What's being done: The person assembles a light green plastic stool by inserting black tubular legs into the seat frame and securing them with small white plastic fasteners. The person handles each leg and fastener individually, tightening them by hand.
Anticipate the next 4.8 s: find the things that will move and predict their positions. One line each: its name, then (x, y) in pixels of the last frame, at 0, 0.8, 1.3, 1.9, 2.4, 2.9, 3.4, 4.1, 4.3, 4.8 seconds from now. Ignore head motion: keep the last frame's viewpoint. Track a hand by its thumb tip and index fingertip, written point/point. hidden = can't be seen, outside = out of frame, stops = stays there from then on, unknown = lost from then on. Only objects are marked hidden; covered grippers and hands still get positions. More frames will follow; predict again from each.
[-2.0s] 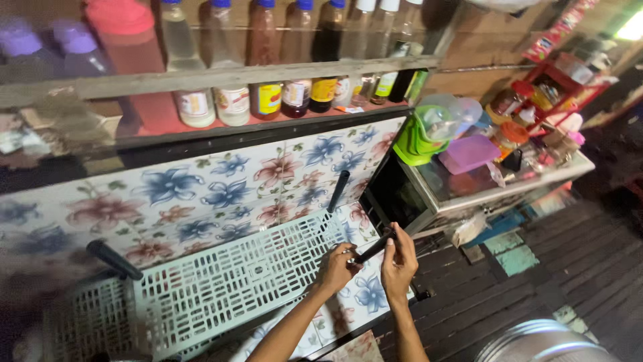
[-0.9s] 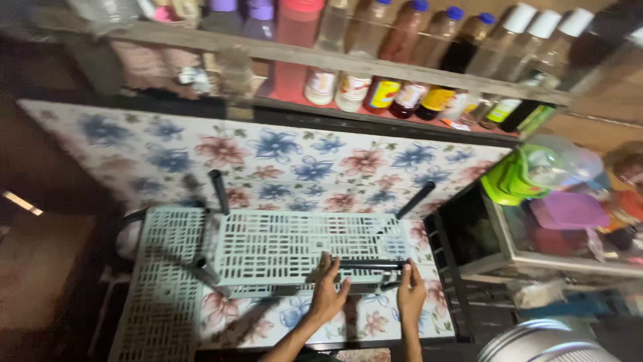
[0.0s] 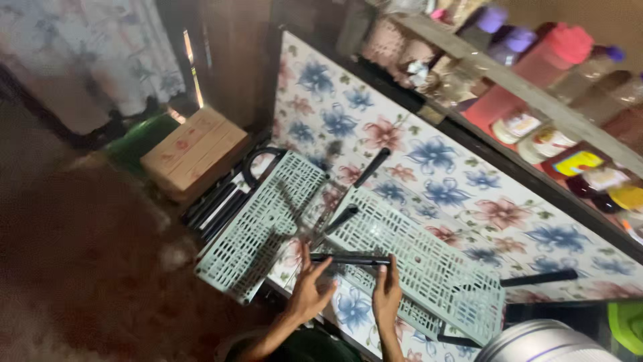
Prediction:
black tubular leg: (351, 259) (254, 248) (226, 209) (223, 211) (223, 211) hidden hidden hidden hidden hidden
left hand: (336, 284)/(330, 259) (247, 266)/(237, 258) (220, 224)/(204, 221) (234, 226)/(206, 211) (246, 244)/(230, 221) (338, 286)/(343, 253) (439, 340)/(456, 311) (414, 314)/(433, 284) (382, 286)/(394, 254) (343, 261)/(352, 229)
right hand: (383, 268)/(393, 256) (269, 233)/(273, 220) (240, 201)/(236, 178) (229, 197)/(230, 181) (241, 211)/(247, 196) (338, 262)/(336, 247) (463, 331)/(482, 326) (443, 304)/(460, 301) (403, 275)/(418, 265) (351, 248)/(356, 230)

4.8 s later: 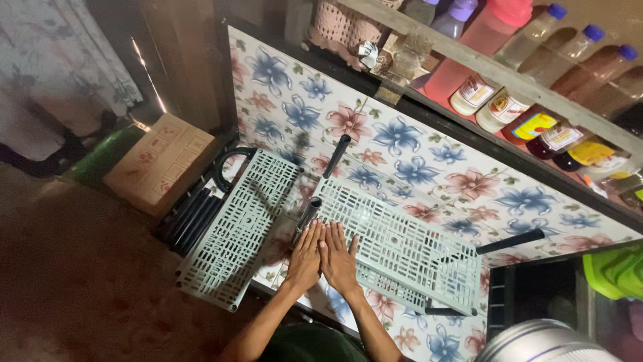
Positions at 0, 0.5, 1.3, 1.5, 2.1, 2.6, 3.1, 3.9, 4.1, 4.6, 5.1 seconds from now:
left hand: (317, 259)/(322, 226) (314, 253)/(307, 225) (315, 233)/(297, 210) (318, 228)/(300, 203) (310, 234)/(294, 215) (302, 234)/(298, 218) (299, 237)/(296, 221) stops
right hand: (323, 245)/(327, 226) (324, 225)/(314, 218) (332, 206)/(314, 198) (335, 204)/(315, 192) (333, 209)/(311, 197) (305, 213)/(312, 206) (301, 215)/(314, 209) (302, 214)/(311, 198) (303, 215)/(308, 195) stops

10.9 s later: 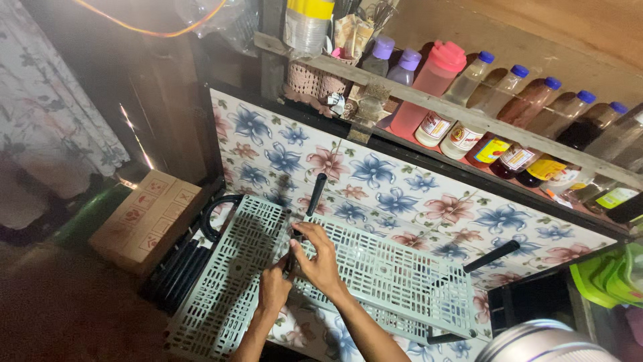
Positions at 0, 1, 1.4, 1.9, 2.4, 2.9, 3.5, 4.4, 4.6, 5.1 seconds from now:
black tubular leg: (292, 252) (290, 250) (290, 252) (290, 252) (291, 250) (294, 250) (222, 285) (192, 279) (196, 281) (188, 281)
left hand: (295, 270)/(290, 255) (293, 268)/(290, 256) (293, 269)/(289, 254) (294, 268)/(290, 255) (293, 267)/(291, 254) (293, 268)/(291, 254) (210, 323)/(191, 319) (202, 299)/(172, 303) (206, 296)/(175, 299) (215, 298)/(184, 292)
right hand: (292, 242)/(294, 226) (293, 236)/(293, 221) (289, 238)/(294, 224) (288, 241)/(296, 226) (290, 240)/(296, 224) (308, 233)/(306, 218) (241, 259)/(242, 242) (219, 267)/(209, 247) (211, 265)/(211, 252) (204, 269)/(208, 257)

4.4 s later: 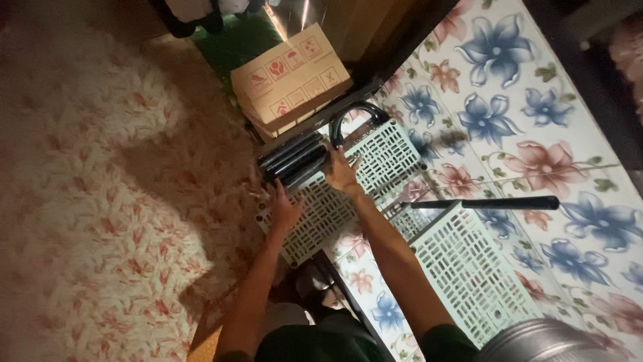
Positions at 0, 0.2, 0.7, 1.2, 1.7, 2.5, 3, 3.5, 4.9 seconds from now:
black tubular leg: (510, 203) (510, 203) (510, 203) (510, 203) (510, 203) (510, 203) (524, 197) (520, 199) (521, 208)
left hand: (304, 197)/(276, 179) (307, 196)/(279, 177) (316, 206)/(293, 182) (417, 301)/(426, 268) (409, 300)/(432, 270) (452, 227)/(463, 194) (516, 223)/(521, 182) (495, 219)/(499, 186) (467, 206)/(473, 194)
right hand: (329, 173)/(331, 145) (323, 165)/(328, 150) (322, 173)/(329, 160) (407, 283)/(419, 257) (422, 302)/(435, 279) (470, 213)/(480, 195) (519, 209)/(526, 185) (538, 204)/(549, 185) (565, 220)/(599, 203)

